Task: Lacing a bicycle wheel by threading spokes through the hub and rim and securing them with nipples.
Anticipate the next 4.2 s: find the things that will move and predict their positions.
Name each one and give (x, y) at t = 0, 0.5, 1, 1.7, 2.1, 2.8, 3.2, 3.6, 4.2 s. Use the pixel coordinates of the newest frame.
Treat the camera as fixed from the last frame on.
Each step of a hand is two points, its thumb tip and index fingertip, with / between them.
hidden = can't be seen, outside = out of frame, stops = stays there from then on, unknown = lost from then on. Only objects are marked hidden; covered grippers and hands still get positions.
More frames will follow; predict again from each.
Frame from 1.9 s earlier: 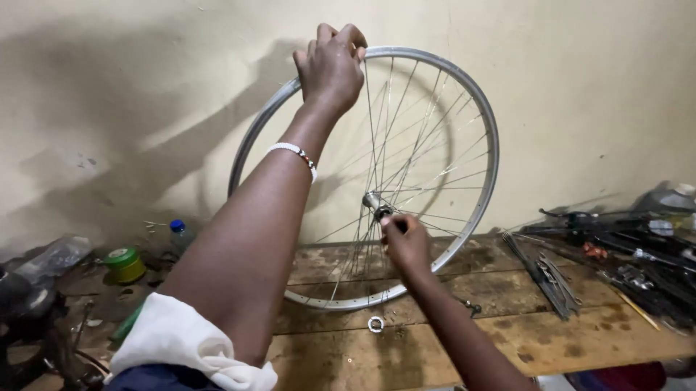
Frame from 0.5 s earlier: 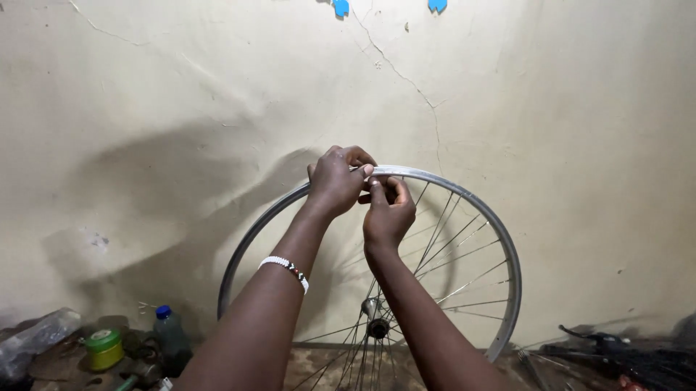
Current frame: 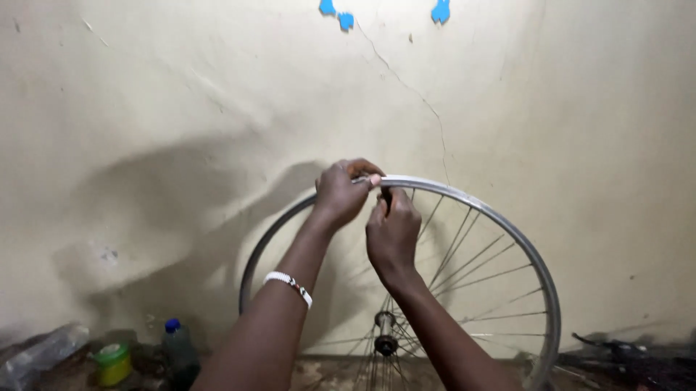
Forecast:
silver spoked bicycle wheel: (391, 326) (364, 310) (373, 312) (368, 312) (368, 311) (360, 308) stops
left hand: (378, 178)/(381, 174) (364, 174)/(370, 171) (364, 207)/(365, 209) (376, 193)/(380, 195) (375, 192)/(375, 190) (364, 191)/(356, 186) (361, 189)/(361, 189) (363, 190)/(358, 189) (365, 187)/(366, 187)
right hand: (382, 202)/(380, 190) (380, 184)/(380, 175) (375, 171)/(376, 185) (366, 181)/(372, 183) (361, 180)/(363, 175) (343, 175)/(352, 175) (344, 173)/(354, 175) (346, 171)/(354, 174) (359, 176)/(361, 172)

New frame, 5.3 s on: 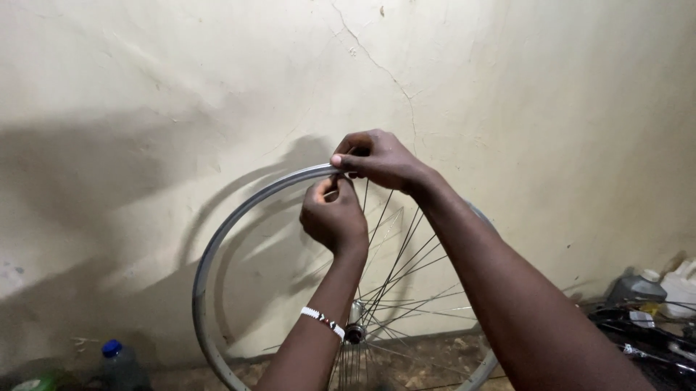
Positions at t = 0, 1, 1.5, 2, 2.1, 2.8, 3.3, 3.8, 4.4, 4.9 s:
left hand: (340, 183)/(339, 181) (324, 187)/(316, 184) (344, 187)/(335, 187) (364, 176)/(369, 174) (362, 177)/(365, 176) (360, 178)/(367, 174) (355, 183)/(353, 181) (354, 178)/(359, 176) (352, 179)/(349, 178) (356, 172)/(345, 173)
right hand: (333, 162)/(334, 162) (340, 164)/(341, 163) (328, 148)/(328, 157) (338, 147)/(337, 151) (339, 146)/(337, 151) (330, 157)/(331, 159) (328, 150)/(329, 153) (320, 154)/(322, 156) (314, 158)/(316, 160) (314, 151)/(315, 153)

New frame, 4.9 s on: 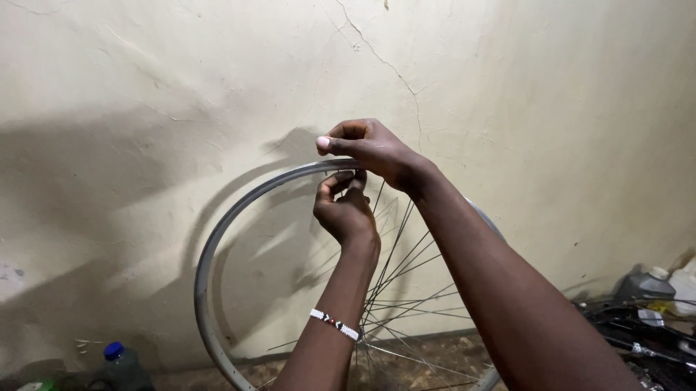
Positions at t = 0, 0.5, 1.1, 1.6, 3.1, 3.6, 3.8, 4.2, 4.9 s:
left hand: (361, 170)/(350, 171) (361, 177)/(358, 174) (359, 177)/(358, 171) (302, 198)/(304, 189) (353, 177)/(328, 164) (346, 182)/(316, 167) (340, 186)/(304, 169) (345, 183)/(308, 168) (345, 180)/(303, 167)
right hand: (319, 148)/(319, 150) (320, 148)/(322, 151) (320, 151)/(322, 154) (332, 153)/(335, 154) (348, 167)/(337, 164) (385, 138)/(374, 137) (365, 152)/(363, 155) (356, 166)/(343, 159) (344, 167)/(336, 168)

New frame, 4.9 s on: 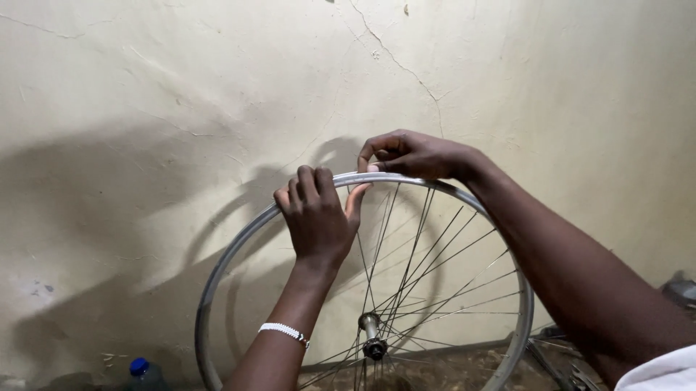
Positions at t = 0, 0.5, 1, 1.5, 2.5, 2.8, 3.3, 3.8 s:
silver spoked bicycle wheel: (369, 324) (362, 321) (356, 328) (360, 331) (349, 323) (356, 319) stops
left hand: (368, 187)/(325, 175) (353, 188)/(320, 180) (325, 219)/(297, 196) (356, 234)/(362, 234) (378, 231)/(374, 237) (373, 219)/(361, 228) (386, 188)/(389, 186) (380, 188)/(385, 184)
right hand: (367, 174)/(359, 175) (413, 134)/(404, 134) (378, 164)/(382, 175) (373, 165)/(379, 176) (366, 166)/(371, 175) (375, 163)/(379, 165) (378, 164)/(385, 172) (375, 165)/(381, 172)

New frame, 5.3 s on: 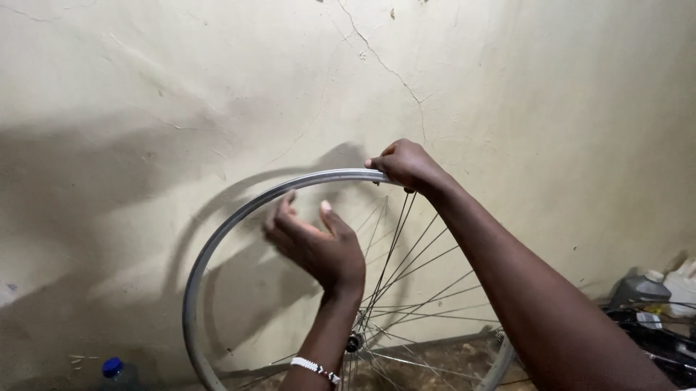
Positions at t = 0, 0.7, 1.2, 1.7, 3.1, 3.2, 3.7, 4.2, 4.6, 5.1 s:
silver spoked bicycle wheel: (350, 321) (348, 312) (351, 317) (337, 316) (326, 316) (325, 315) (337, 312) (333, 318) (334, 329) (337, 332)
left hand: (321, 206)/(289, 192) (371, 185)/(350, 161) (371, 187)/(354, 168) (354, 184)/(337, 170) (380, 226)/(366, 218) (382, 232)/(373, 225) (344, 232)/(348, 233) (368, 218)/(363, 217) (399, 197)/(402, 193) (398, 199)/(395, 196)
right hand: (373, 168)/(377, 178) (373, 167)/(368, 164) (375, 177)/(362, 170) (357, 175)/(346, 170) (374, 138)/(376, 150) (373, 137)/(374, 149) (388, 132)/(394, 150) (386, 134)/(385, 149) stops

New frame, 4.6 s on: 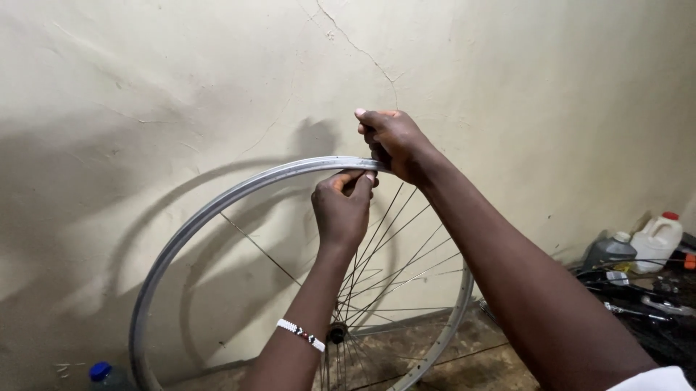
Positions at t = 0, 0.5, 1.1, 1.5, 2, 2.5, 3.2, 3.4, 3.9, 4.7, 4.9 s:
silver spoked bicycle wheel: (313, 313) (315, 316) (307, 317) (308, 316) (308, 313) (309, 313) (304, 316) (301, 317) (297, 329) (305, 315) (312, 307)
left hand: (369, 179)/(372, 175) (368, 181)/(365, 179) (358, 179)/(358, 180) (358, 177)/(352, 172) (355, 178)/(357, 174) (355, 181)/(357, 177) (349, 186)/(360, 172) (347, 188)/(357, 177) (336, 182)/(351, 174) (292, 196)/(285, 190) (296, 166)/(288, 162)
right hand: (356, 116)/(356, 132) (355, 116)/(354, 132) (341, 117)/(342, 133) (338, 117)/(339, 133) (342, 117)/(343, 134) (338, 116)/(339, 133) (342, 117)/(343, 134) (339, 119)/(338, 135) (327, 122)/(326, 137) stops

